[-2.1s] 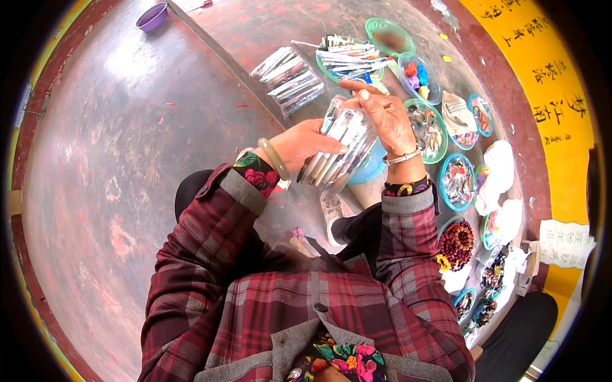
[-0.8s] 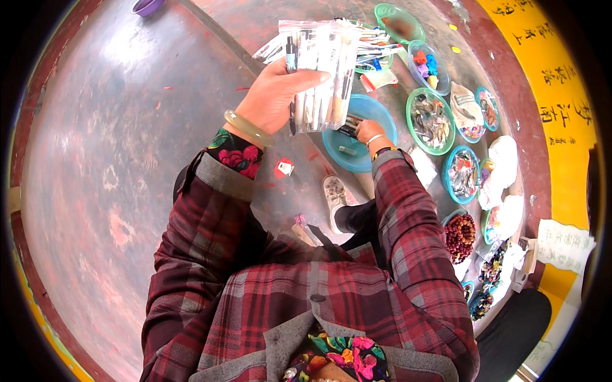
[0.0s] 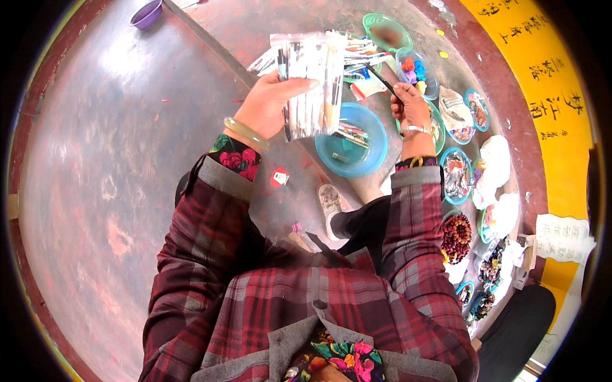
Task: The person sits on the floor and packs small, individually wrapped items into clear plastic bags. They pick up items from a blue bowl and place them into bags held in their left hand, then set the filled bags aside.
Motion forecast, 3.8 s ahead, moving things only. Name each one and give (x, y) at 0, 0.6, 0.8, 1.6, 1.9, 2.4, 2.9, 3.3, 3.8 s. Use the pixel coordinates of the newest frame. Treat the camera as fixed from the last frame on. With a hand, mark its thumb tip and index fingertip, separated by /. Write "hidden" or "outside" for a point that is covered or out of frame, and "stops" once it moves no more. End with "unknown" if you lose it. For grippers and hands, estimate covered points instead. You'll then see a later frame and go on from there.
clear plastic bag of pens: (310, 86) (321, 101) (336, 124) (341, 132) (340, 134) (338, 134) (340, 125) stops
black pen: (384, 82) (403, 71) (423, 95) (405, 94) (402, 97) (400, 96) (368, 105) stops
left hand: (311, 81)/(321, 71) (317, 96)/(326, 89) (330, 126)/(343, 116) (337, 139)/(348, 125) (337, 140)/(349, 127) (333, 137)/(345, 128) (334, 121)/(345, 111) stops
right hand: (396, 87)/(394, 84) (441, 83)/(434, 70) (447, 86)/(454, 76) (430, 79)/(436, 66) (425, 80)/(431, 67) (418, 79)/(425, 67) (398, 78)/(385, 72) (386, 84)/(384, 75) (385, 84)/(387, 80)

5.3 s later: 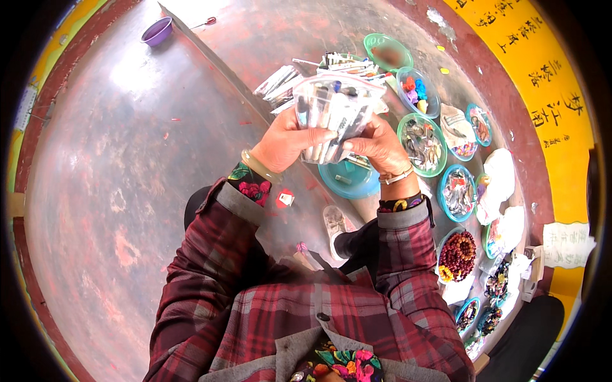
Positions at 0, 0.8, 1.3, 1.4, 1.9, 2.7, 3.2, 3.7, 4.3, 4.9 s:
clear plastic bag of pens: (335, 118) (331, 119) (303, 102) (302, 103) (303, 106) (315, 128) (335, 156) (334, 158) stops
pink pen with yellow grip: hidden hidden hidden hidden hidden (395, 98) (418, 108) (398, 111) (388, 117) (383, 120)
left hand: (328, 134)/(337, 112) (328, 129)/(331, 105) (306, 106)/(307, 86) (306, 107)/(307, 90) (301, 102)/(304, 85) (315, 116)/(321, 104) (340, 150)/(347, 142) (342, 156)/(349, 143) stops
right hand: (344, 144)/(339, 110) (339, 137)/(337, 116) (351, 141)/(351, 134) (346, 147)/(347, 139) (343, 142)/(342, 140) (395, 101)/(385, 101) (425, 100)/(429, 87) (410, 101)/(423, 84) (400, 104)/(405, 83) (391, 109)/(399, 88)

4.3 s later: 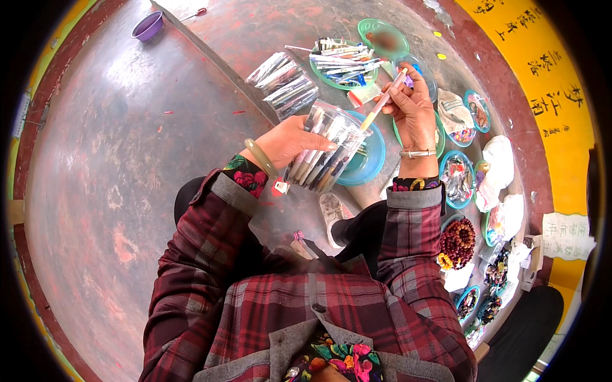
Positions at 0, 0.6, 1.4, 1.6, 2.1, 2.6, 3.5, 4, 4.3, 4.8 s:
clear plastic bag of pens: (326, 146) (325, 148) (323, 149) (324, 149) (324, 152) (324, 149) (328, 142) (321, 138) (292, 102) (280, 97)
pink pen with yellow grip: (382, 101) (378, 104) (379, 104) (378, 103) (376, 104) (365, 112) (349, 125) hidden hidden hidden
left hand: (332, 143)/(340, 132) (331, 143)/(340, 132) (330, 142)/(340, 128) (330, 142)/(340, 127) (331, 139)/(340, 134) (331, 137)/(339, 130) (326, 122)/(335, 118) (319, 114)/(328, 109) (282, 82)/(290, 75) (270, 79)/(278, 70)
right hand: (395, 88)/(400, 66) (385, 92)/(394, 71) (387, 92)/(393, 72) (386, 92)/(393, 72) (385, 92)/(393, 73) (374, 95)/(377, 82) (364, 94)/(356, 95) (367, 89)/(344, 93) (351, 108)/(349, 107) (341, 144)/(338, 143)

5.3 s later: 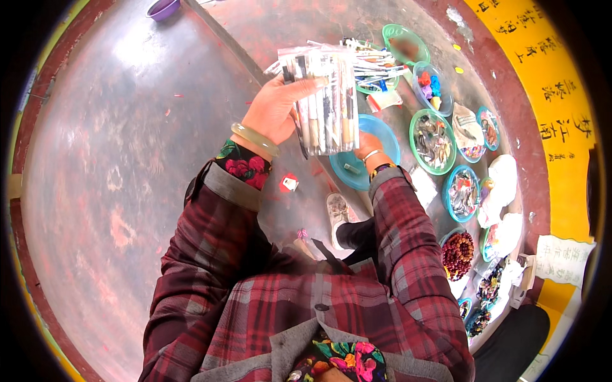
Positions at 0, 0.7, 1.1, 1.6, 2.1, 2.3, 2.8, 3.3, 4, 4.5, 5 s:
clear plastic bag of pens: (322, 100) (350, 143) (353, 151) (352, 155) (356, 156) (357, 156) (356, 149) (355, 146) stops
white pen with dark cap: hidden (418, 107) (416, 103) (399, 110) (393, 112) (391, 113) (362, 120) (359, 122) (361, 127) stops
left hand: (319, 81)/(326, 73) (356, 145)/(364, 126) (358, 152)/(360, 140) (354, 157)/(362, 138) (365, 144)/(370, 140) (363, 137)/(368, 138) (360, 117)/(367, 129) (354, 115)/(361, 122) stops
right hand: (356, 145)/(355, 134) (448, 98)/(449, 84) (451, 95)/(453, 83) (431, 93)/(431, 81) (415, 95)/(417, 82) (411, 96)/(413, 84) (380, 102)/(380, 90) (380, 102)/(377, 95) (378, 105)/(374, 97) (386, 104)/(382, 99) (382, 108)/(380, 106)

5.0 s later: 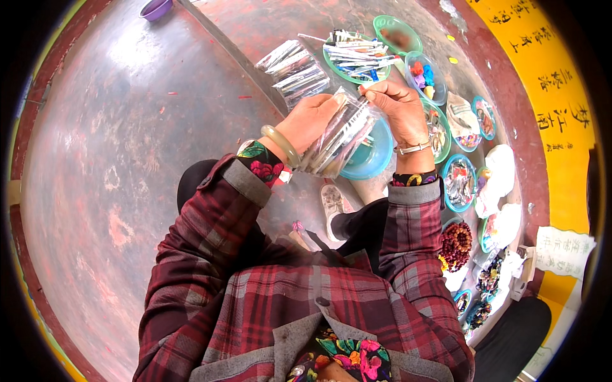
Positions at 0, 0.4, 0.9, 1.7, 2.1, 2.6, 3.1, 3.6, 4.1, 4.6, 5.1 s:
clear plastic bag of pens: (339, 135) (341, 136) (338, 135) (361, 81) (355, 79) (357, 96) (336, 94) (313, 76) (311, 79) (308, 75) (317, 91)
left hand: (339, 98)/(347, 108) (342, 100)/(352, 107) (334, 95)/(344, 100) (286, 60)/(306, 66) (295, 70)/(333, 73) (347, 103)/(356, 79) (338, 98)/(344, 77) (318, 80)/(320, 58) (313, 74)/(321, 58) (309, 67)/(315, 52) (322, 84)/(328, 71)
right hand: (369, 95)/(366, 93) (369, 102)/(365, 98) (357, 95)/(350, 90) (372, 89)/(370, 69) (351, 97)/(362, 65) (364, 110)/(361, 75) (370, 93)/(360, 81) (354, 137)/(352, 135) (350, 138)/(352, 138) (346, 129)/(350, 128) (396, 99)/(409, 64)

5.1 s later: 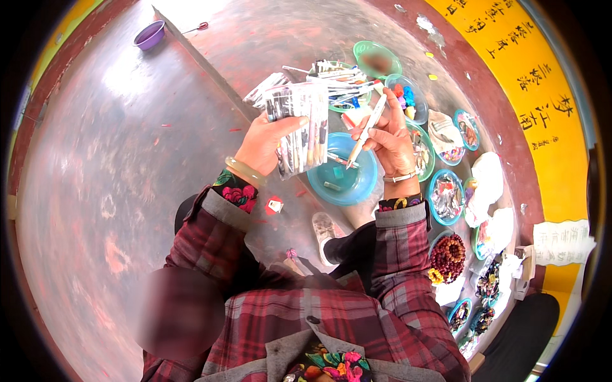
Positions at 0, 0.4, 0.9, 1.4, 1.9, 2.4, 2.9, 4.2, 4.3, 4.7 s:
clear plastic bag of pens: (299, 127) (325, 163) (326, 174) (326, 186) (328, 189) (330, 191) (331, 182) (322, 164) stops
white pen: (366, 131) (387, 118) (364, 125) (364, 128) (356, 133) (351, 134) (354, 134) (324, 151) hidden hidden
left hand: (303, 120)/(309, 107) (330, 158)/(338, 149) (336, 173)/(342, 163) (338, 181)/(345, 173) (338, 164)/(345, 171) (330, 154)/(342, 163) (333, 151)/(342, 154) (316, 129)/(325, 131) stops
right hand: (372, 127)/(383, 92) (412, 109)/(419, 94) (385, 108)/(392, 95) (379, 111)/(385, 96) (370, 116)/(374, 100) (362, 118)/(366, 103) (365, 117)/(370, 104) (339, 119)/(333, 119) (336, 120)/(329, 122) (327, 128)/(328, 126)

